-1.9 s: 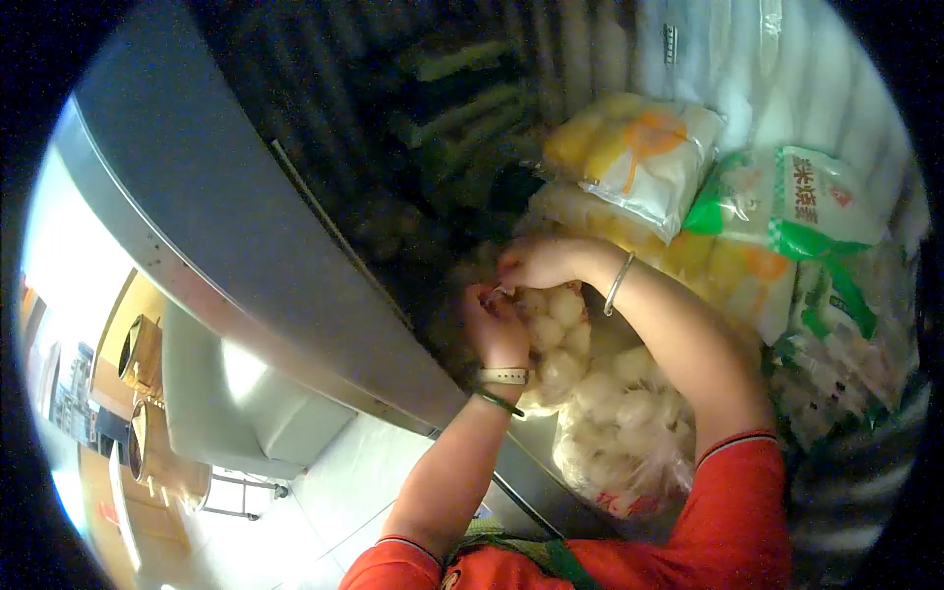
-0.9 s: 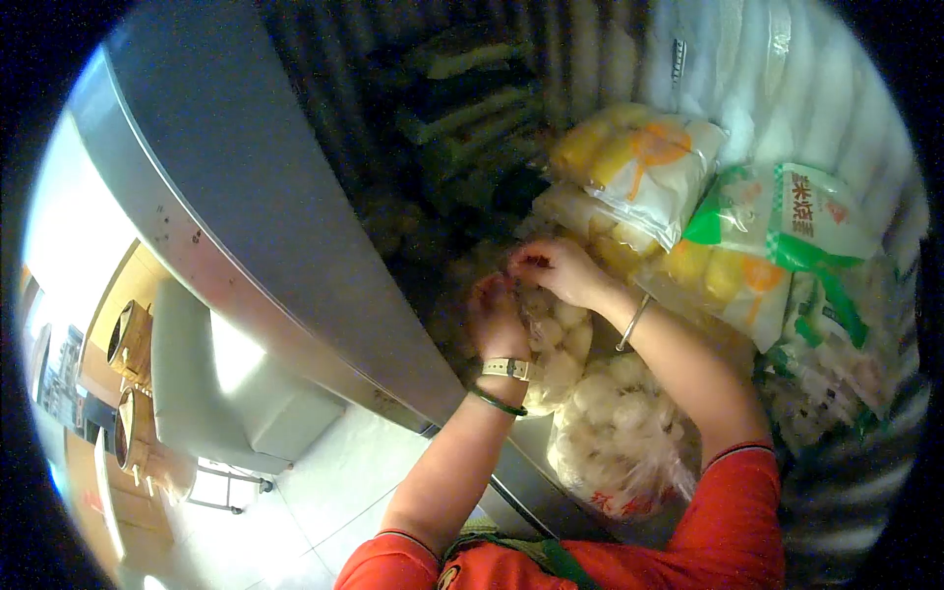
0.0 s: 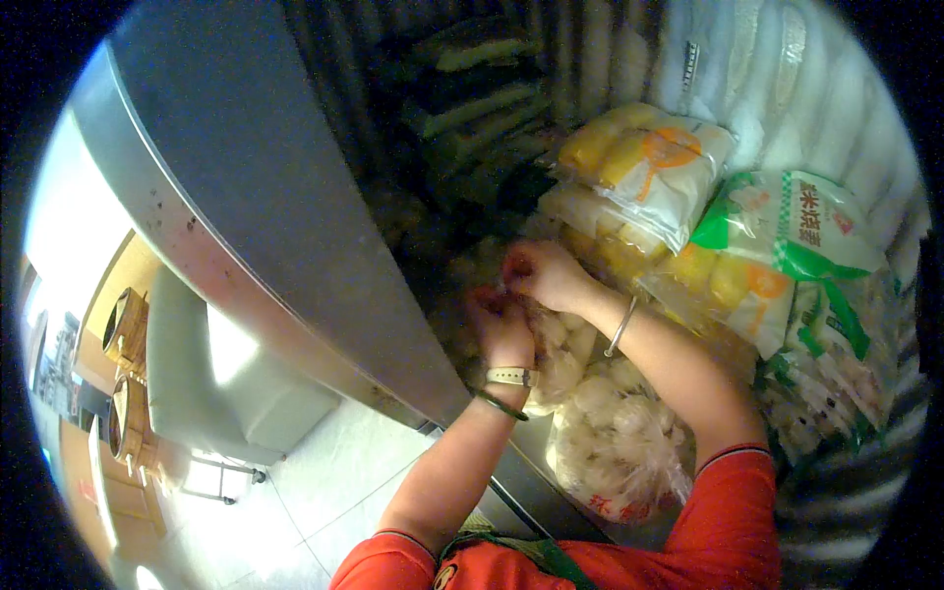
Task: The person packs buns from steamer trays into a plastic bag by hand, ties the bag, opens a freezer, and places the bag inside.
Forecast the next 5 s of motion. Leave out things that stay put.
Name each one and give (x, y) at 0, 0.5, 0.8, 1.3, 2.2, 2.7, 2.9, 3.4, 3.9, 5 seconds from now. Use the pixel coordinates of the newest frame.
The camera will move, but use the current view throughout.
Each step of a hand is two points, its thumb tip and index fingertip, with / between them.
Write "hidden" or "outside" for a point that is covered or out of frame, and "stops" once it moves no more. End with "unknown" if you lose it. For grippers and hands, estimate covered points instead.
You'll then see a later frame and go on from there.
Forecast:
clear plastic bag of buns: (538, 336) (541, 337) (540, 332) (540, 330) (504, 315) (446, 257) (450, 260) (450, 256) (456, 260) hidden
left hand: (510, 297)/(495, 288) (515, 296)/(491, 282) (519, 294)/(508, 287) (521, 302)/(512, 298) (437, 483)/(436, 470) (394, 475)/(393, 461) (395, 475)/(393, 462) (385, 494)/(384, 482) (376, 502)/(377, 489) (367, 402)/(361, 396)
right hand: (507, 285)/(505, 277) (524, 289)/(518, 286) (512, 280)/(515, 285) (517, 275)/(509, 272) (470, 210)/(463, 212) (421, 180)/(419, 180) (441, 182)/(438, 177) (458, 255)/(453, 239) (453, 263)/(448, 237) (457, 574)/(468, 575)

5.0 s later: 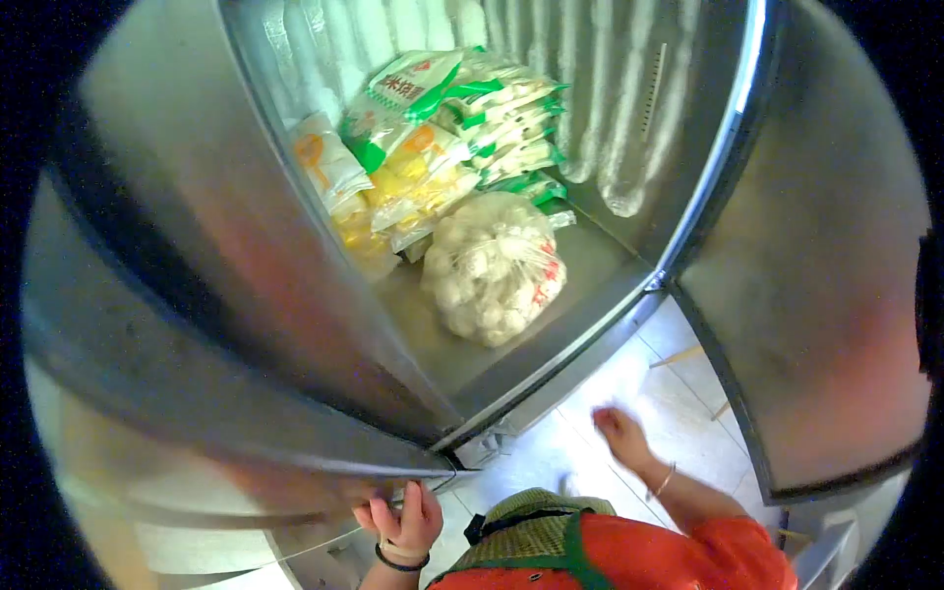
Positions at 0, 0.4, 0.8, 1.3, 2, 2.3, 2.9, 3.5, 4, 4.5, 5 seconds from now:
plastic bag of buns with red print: (493, 268) (493, 268) (493, 268) (493, 268) (489, 261) (488, 270) (494, 273) (495, 273) (462, 290) (461, 291) (471, 268)
steel freezer door with black gasket: (814, 280) (825, 286) (837, 318) (839, 309) (780, 204) (780, 204) (780, 204) hidden hidden hidden hidden
left hand: (417, 490)/(409, 484) (462, 524)/(443, 532) (690, 562)/(712, 543) (612, 508)/(613, 482) (510, 231)/(501, 225) (476, 174)/(483, 182) (462, 228)/(451, 216) (460, 247)/(456, 248) (440, 246)/(433, 236) (457, 269)/(444, 262) (473, 270)/(461, 250)
right hand: (607, 425)/(607, 418) (804, 498)/(800, 488) (783, 506)/(777, 485) (757, 515)/(748, 495) (755, 418)/(760, 404) (545, 242)/(541, 217) (530, 188)/(523, 172) (512, 298)/(478, 276) (474, 303)/(458, 289) (497, 236)/(484, 216) (549, 166)/(535, 135)

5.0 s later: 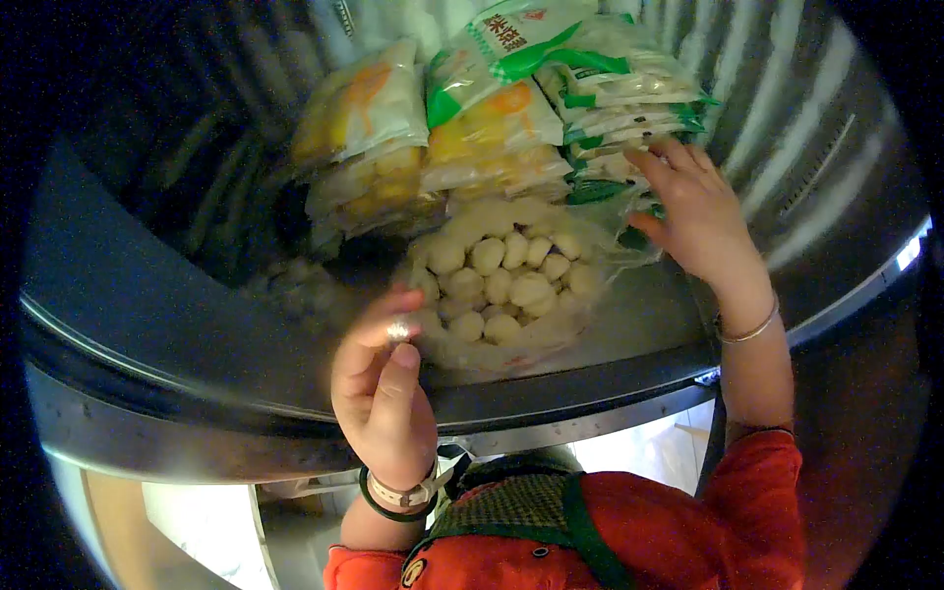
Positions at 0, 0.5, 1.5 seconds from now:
left hand: (410, 356)/(406, 324) (551, 309)/(534, 249) (494, 309)/(496, 287)
right hand: (637, 210)/(634, 160) (541, 327)/(519, 306) (528, 218)/(524, 217)

